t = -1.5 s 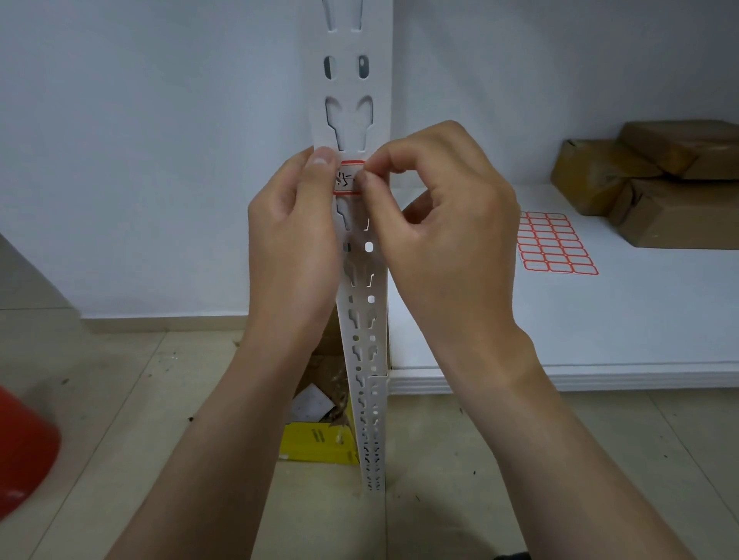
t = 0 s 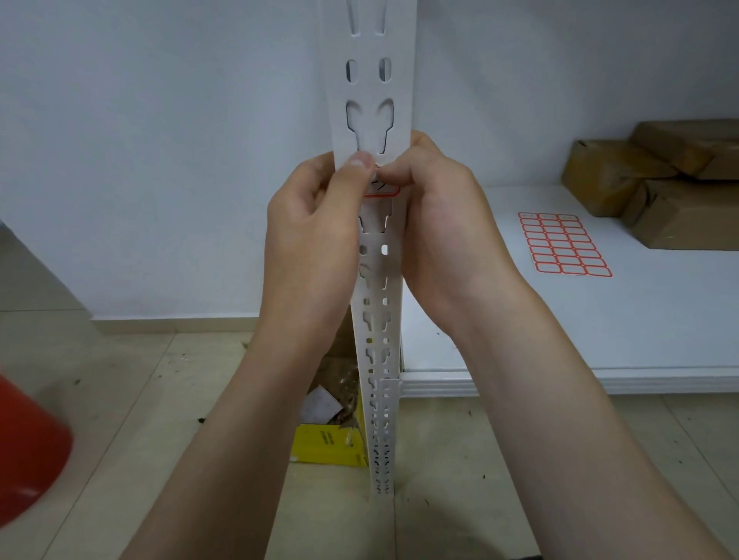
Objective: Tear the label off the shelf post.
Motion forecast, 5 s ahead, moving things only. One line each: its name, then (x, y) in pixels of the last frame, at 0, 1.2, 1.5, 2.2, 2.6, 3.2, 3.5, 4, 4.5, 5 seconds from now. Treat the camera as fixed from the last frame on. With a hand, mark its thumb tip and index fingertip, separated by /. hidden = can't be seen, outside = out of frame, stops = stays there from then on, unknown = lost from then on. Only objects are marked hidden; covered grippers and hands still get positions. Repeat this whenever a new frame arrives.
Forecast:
red-bordered white label: (379, 182) (394, 181) (394, 182) (385, 182) (363, 182) (383, 181) stops
left hand: (362, 153)/(385, 161) (369, 148)/(372, 165) (366, 157)/(378, 166) (357, 171)/(373, 168) (375, 162)/(365, 159) (366, 154)/(357, 146) (366, 154)/(358, 155) (351, 157)/(341, 151) (348, 145)/(343, 161) (380, 195)/(375, 207)
right hand: (373, 169)/(359, 161) (423, 129)/(359, 158) (426, 128)/(346, 150) (425, 133)/(346, 140) (431, 133)/(347, 142) (447, 140)/(387, 163) (435, 146)/(383, 171) (430, 151)/(381, 170) (419, 148)/(376, 166) (429, 148)/(382, 169)

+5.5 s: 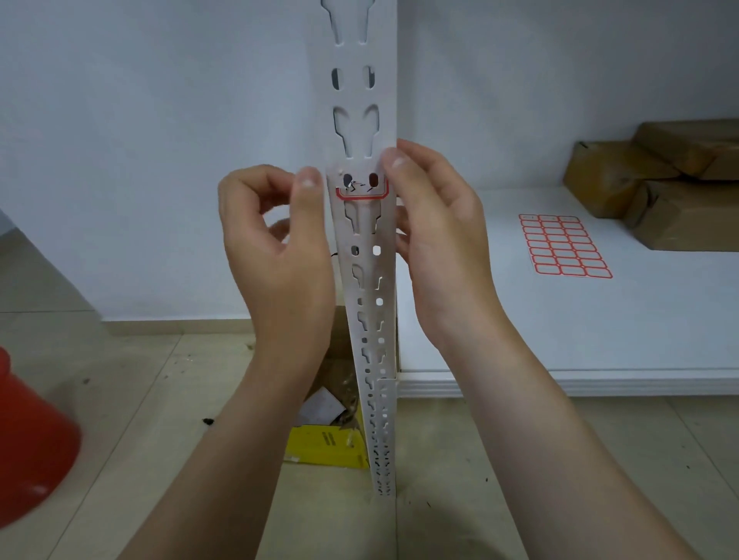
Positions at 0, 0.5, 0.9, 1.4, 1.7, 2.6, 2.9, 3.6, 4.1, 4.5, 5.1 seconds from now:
left hand: (297, 172)/(298, 188) (291, 199)/(279, 179) (305, 224)/(322, 182) (321, 197)/(364, 165) (287, 199)/(314, 163) (352, 198)/(359, 160) (343, 205)/(356, 158) (358, 230)/(368, 172) (353, 198)/(362, 166) (354, 229)/(367, 172) (361, 180)/(381, 181)
right hand: (384, 156)/(372, 152) (376, 166)/(357, 157) (371, 169)/(355, 157) (369, 186)/(355, 156) (388, 197)/(376, 155) (379, 184)/(352, 159) (380, 184)/(352, 161) (380, 185)/(353, 160) (377, 184)/(351, 161) (377, 185)/(351, 165) (377, 177)/(349, 160)

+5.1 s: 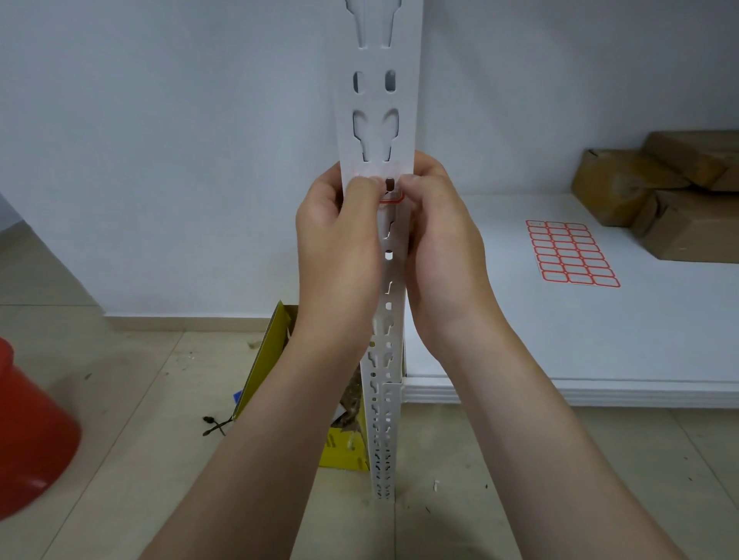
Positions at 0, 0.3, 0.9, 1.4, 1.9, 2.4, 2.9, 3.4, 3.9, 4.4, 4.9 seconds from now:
left hand: (376, 183)/(398, 185) (375, 186)/(393, 181) (376, 205)/(400, 186) (373, 188)/(393, 192) (370, 195)/(388, 194) (373, 197)/(407, 207) (380, 197)/(394, 188) (376, 194)/(394, 192) (375, 202)/(390, 195) (278, 189)/(305, 174) (313, 164)/(328, 168)
right hand: (393, 181)/(365, 162) (391, 183)/(364, 163) (393, 185)/(368, 163) (390, 183)/(367, 162) (391, 183)/(369, 164) (392, 184)/(368, 163) (392, 182)/(369, 161) (391, 183)/(367, 161) (390, 185)/(365, 163) (432, 173)/(403, 163) (335, 191)/(407, 132)

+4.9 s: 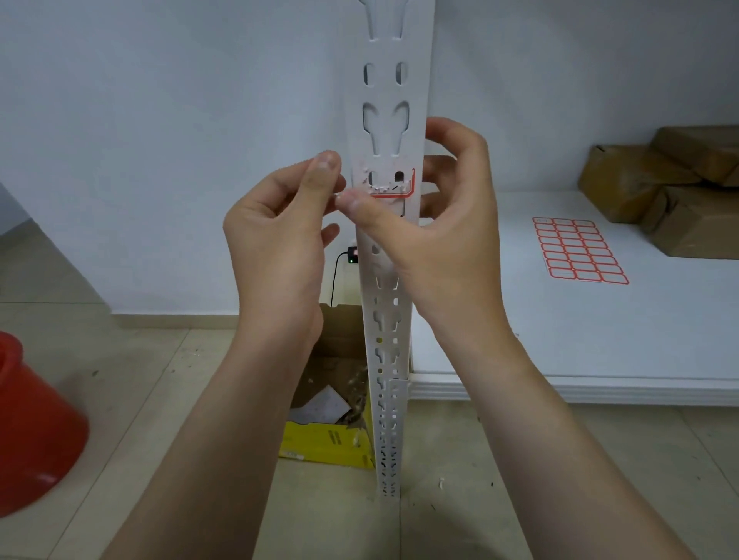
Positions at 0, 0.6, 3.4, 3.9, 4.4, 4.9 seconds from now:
left hand: (321, 158)/(337, 163) (358, 176)/(369, 152) (371, 225)/(377, 165) (372, 228)/(372, 165) (299, 197)/(331, 166) (426, 179)/(404, 163)
right hand: (344, 185)/(416, 126) (389, 185)/(400, 120) unknown

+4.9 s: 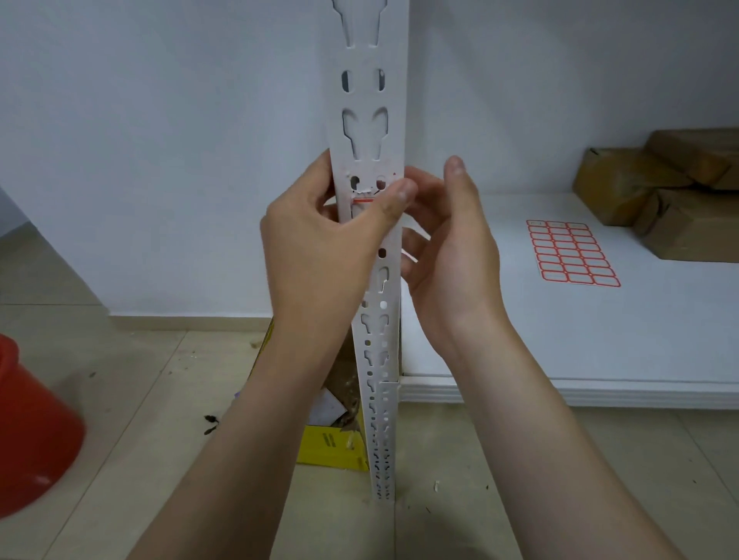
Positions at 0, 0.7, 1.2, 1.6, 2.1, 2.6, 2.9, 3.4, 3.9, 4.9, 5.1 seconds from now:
left hand: (407, 183)/(387, 167) (402, 184)/(375, 189) (401, 187)/(378, 188) (398, 188)/(381, 190) (322, 189)/(337, 215) (396, 186)/(388, 162) (382, 187)/(391, 164) (350, 190)/(342, 188) (377, 190)/(372, 200) (330, 190)/(333, 195) (313, 183)/(316, 180)
right hand: (444, 169)/(395, 185) (423, 169)/(357, 193) (417, 167)/(358, 203) (416, 170)/(358, 203) (417, 170)/(367, 212) (423, 168)/(356, 198) (427, 165)/(356, 196) (429, 171)/(360, 194) (427, 170)/(358, 208) (425, 171)/(362, 215) (420, 168)/(361, 213)

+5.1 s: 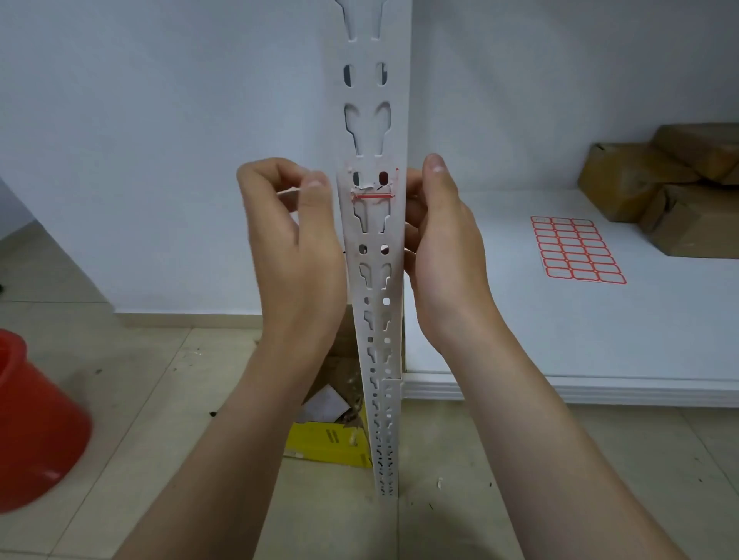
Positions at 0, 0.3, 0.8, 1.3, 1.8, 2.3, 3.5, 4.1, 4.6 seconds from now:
left hand: (316, 179)/(319, 176) (351, 195)/(373, 178) (362, 203)/(384, 184) (366, 191)/(377, 198) (365, 191)/(375, 193) (373, 194)/(383, 193) (370, 191)/(381, 195) (369, 199)/(384, 191) (363, 199)/(376, 196)
right hand: (424, 164)/(364, 209) (393, 185)/(363, 191) (382, 192)/(363, 191) (379, 192)/(366, 195) (380, 192)/(363, 197) (380, 192)/(365, 197) (375, 188)/(364, 197) (378, 191)/(364, 195) (379, 193)/(365, 200)

